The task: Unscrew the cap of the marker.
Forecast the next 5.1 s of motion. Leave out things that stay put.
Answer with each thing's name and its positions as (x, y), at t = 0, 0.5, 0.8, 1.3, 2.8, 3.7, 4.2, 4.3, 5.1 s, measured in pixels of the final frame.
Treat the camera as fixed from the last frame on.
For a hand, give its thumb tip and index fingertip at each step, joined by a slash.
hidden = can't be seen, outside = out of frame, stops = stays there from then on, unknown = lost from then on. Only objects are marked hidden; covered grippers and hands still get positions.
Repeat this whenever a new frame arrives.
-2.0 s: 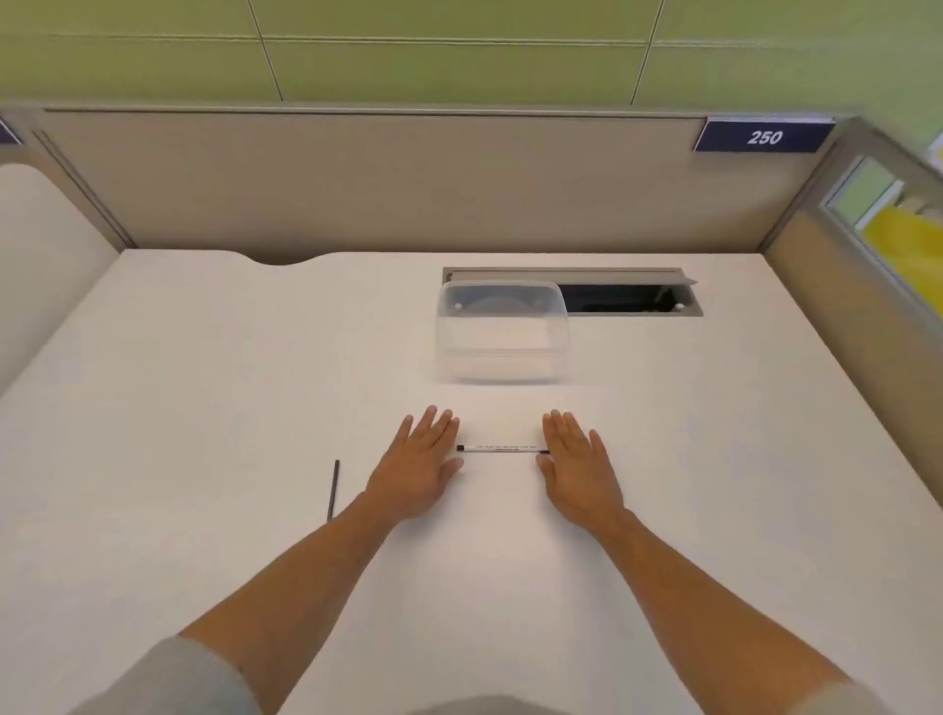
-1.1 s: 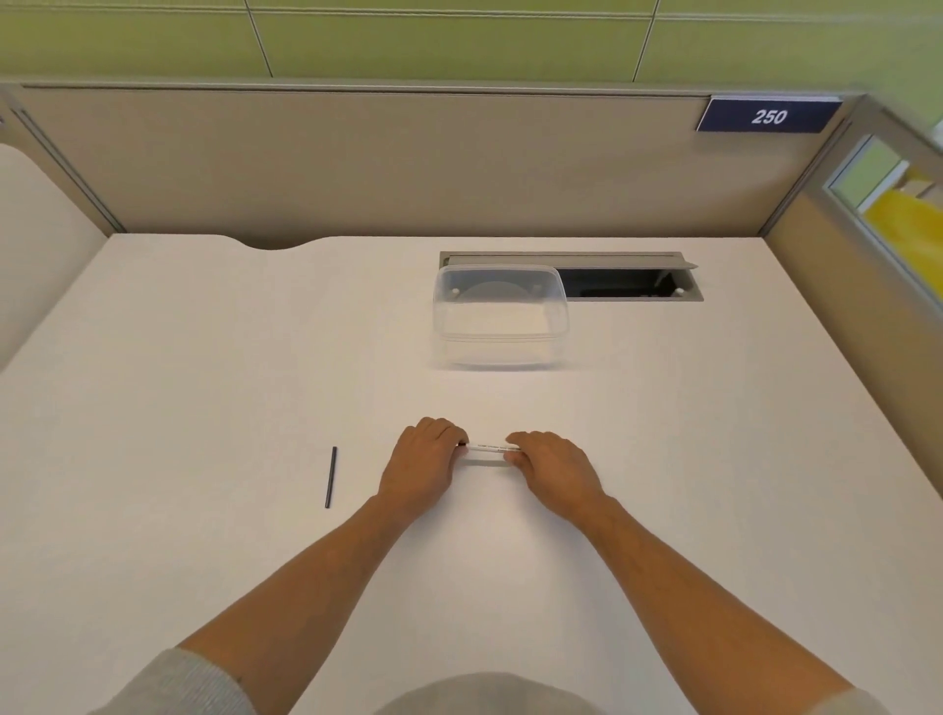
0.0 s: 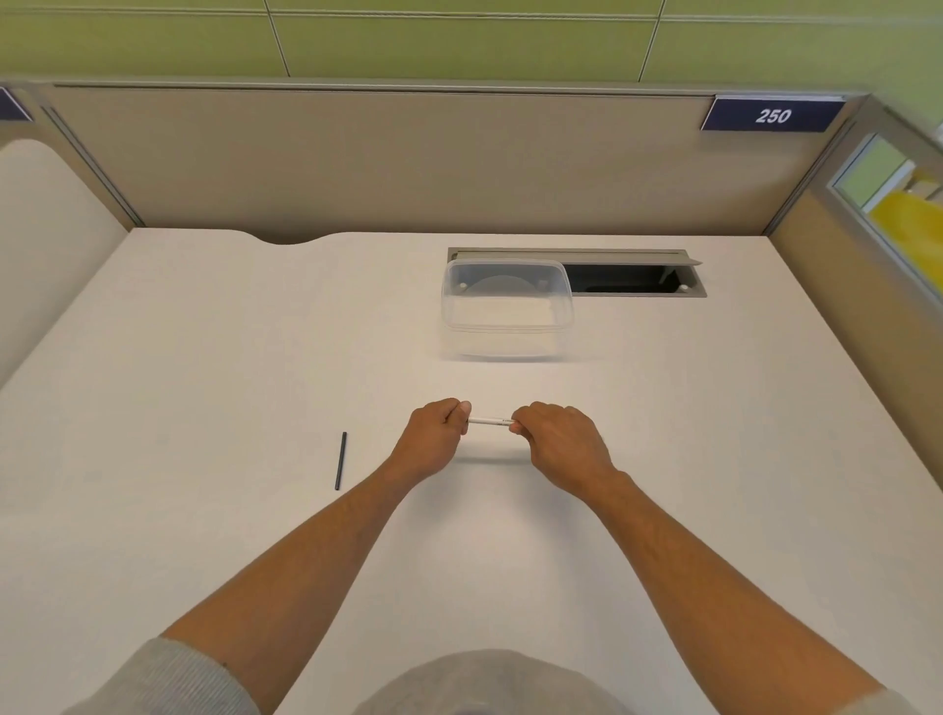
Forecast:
left hand: (463, 402)/(457, 435) (467, 413)/(463, 426) (463, 395)/(457, 434) (465, 409)/(467, 418) (468, 414)/(467, 419) (472, 411)/(471, 416) (467, 387)/(457, 434) (469, 391)/(468, 433) (468, 395)/(470, 424)

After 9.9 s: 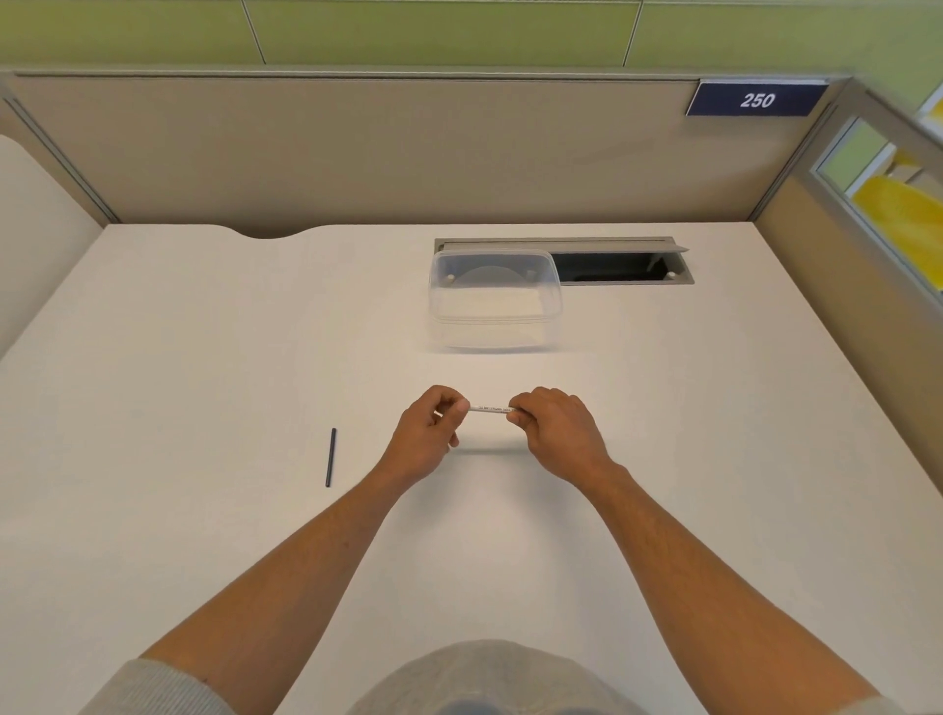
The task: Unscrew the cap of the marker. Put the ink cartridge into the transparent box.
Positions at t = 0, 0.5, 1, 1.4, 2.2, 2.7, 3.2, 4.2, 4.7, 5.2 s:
white marker with black end: (502, 410) (500, 410) (513, 405) (516, 411) (512, 424) (506, 421) (531, 412) (519, 412) (540, 411) (555, 405)
short black marker cap: hidden (457, 407) (453, 401) (443, 404) (441, 416) stops
left hand: (463, 401)/(463, 413) (453, 390)/(441, 421) (440, 392)/(444, 415) (433, 406)/(437, 406) (444, 438)/(433, 419) (466, 465)/(454, 439) (466, 464)/(455, 437) (467, 466)/(456, 437) (493, 446)/(488, 441) (464, 434)/(469, 435)
right hand: (514, 407)/(515, 416) (513, 408)/(511, 415) (526, 408)/(526, 414) (528, 413)/(528, 420) (527, 421)/(530, 436) (526, 431)/(501, 433) (513, 417)/(510, 427) (507, 417)/(499, 429) (525, 412)/(513, 422) (541, 403)/(534, 409)

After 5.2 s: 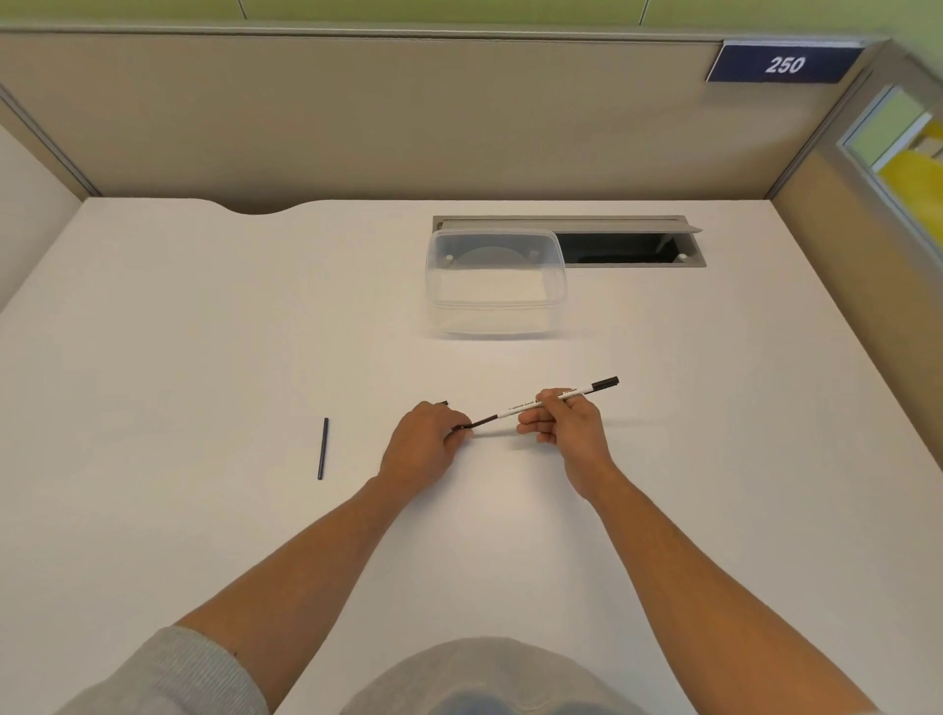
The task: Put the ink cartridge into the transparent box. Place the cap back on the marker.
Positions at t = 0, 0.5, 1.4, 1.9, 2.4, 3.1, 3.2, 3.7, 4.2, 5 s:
white marker with black end: (557, 398) (561, 385) (555, 361) (547, 372) (542, 405) (550, 421) stops
thin dark ink cartridge: (323, 448) (323, 448) hidden hidden hidden (388, 417) (405, 414) (438, 413) (452, 403) (457, 401)
thin dark ink cartridge: (476, 423) (461, 341) (477, 303) stops
left hand: (461, 427)/(467, 427) (453, 350)/(453, 352) (480, 273)/(467, 273) (410, 295)/(414, 296) (344, 429)/(327, 415) (373, 429)/(378, 428) (396, 423)/(398, 420) (427, 407)/(419, 400) (438, 399)/(427, 396) (448, 405)/(444, 396)
right hand: (542, 395)/(535, 401) (548, 382)/(541, 384) (542, 358)/(534, 362) (533, 367)/(526, 371) (529, 400)/(522, 405) (536, 417)/(528, 421) (536, 416)/(527, 420) (533, 414)/(525, 416) (530, 408)/(521, 413) (531, 406)/(523, 411)

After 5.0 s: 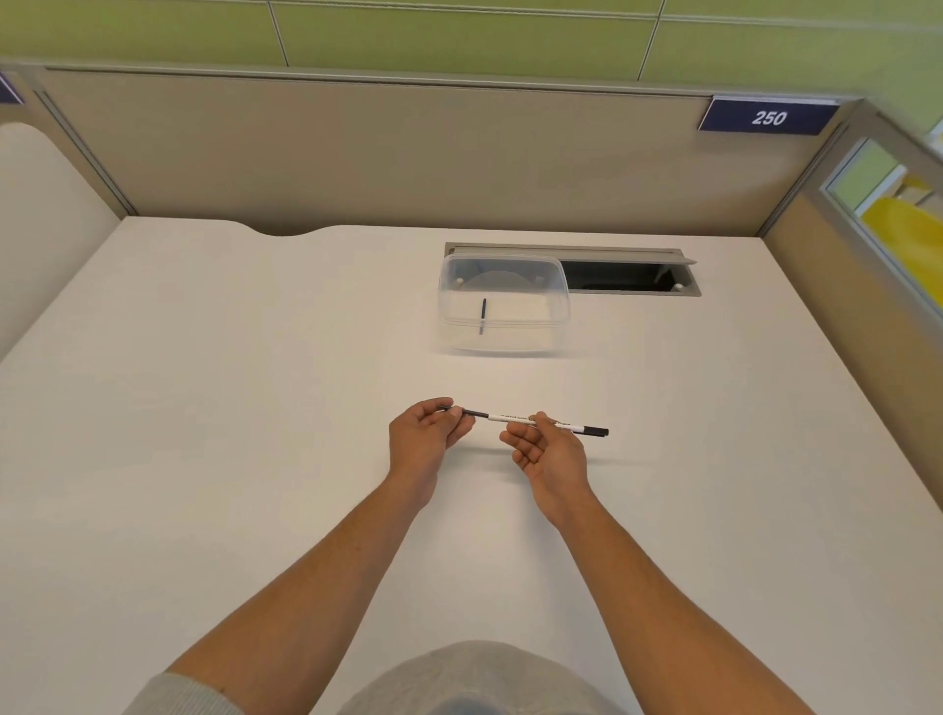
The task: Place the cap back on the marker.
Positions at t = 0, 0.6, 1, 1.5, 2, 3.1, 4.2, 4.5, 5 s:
short black marker cap: (441, 418) (441, 418) (440, 418) (448, 423) (473, 422) (476, 421) hidden hidden hidden
left hand: (456, 412)/(452, 404) (484, 429)/(492, 412) (440, 426)/(438, 408) (433, 426)/(439, 425) (458, 424)/(466, 421) (460, 421)/(467, 419) (477, 423)/(478, 418) (478, 420)/(480, 420) (476, 410)/(479, 414)

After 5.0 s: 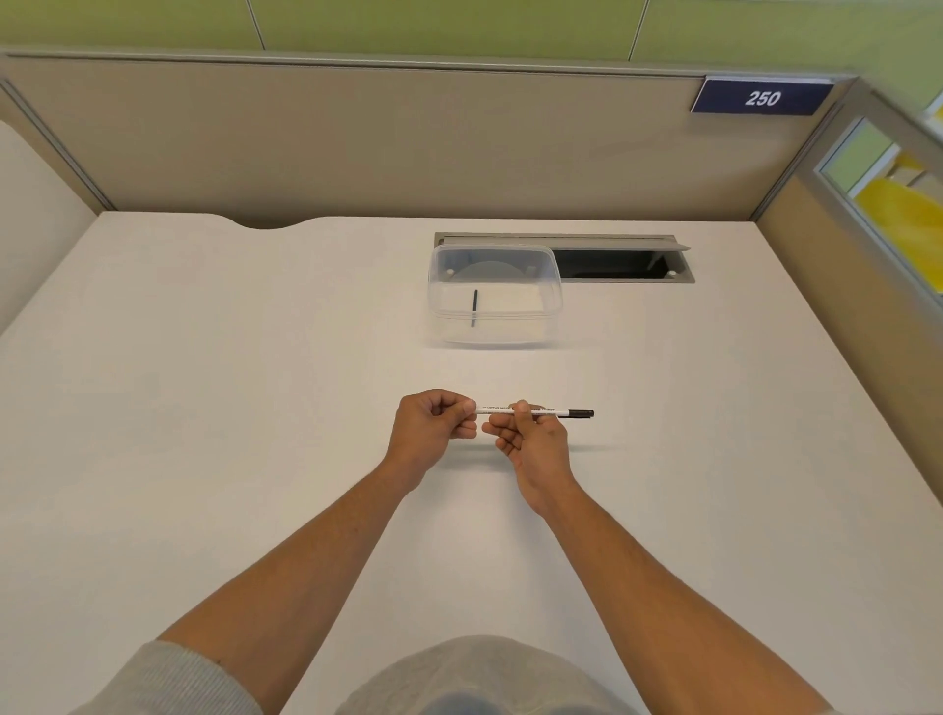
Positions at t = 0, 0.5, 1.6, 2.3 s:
white marker with black end: (532, 411) (511, 409) (503, 395) (501, 394)
left hand: (469, 405)/(472, 409) (449, 407)/(453, 410) (438, 392)/(449, 388) (441, 406)/(441, 389)
right hand: (519, 402)/(507, 407) (540, 404)/(537, 410) (538, 397)/(532, 390) (546, 402)/(544, 382)

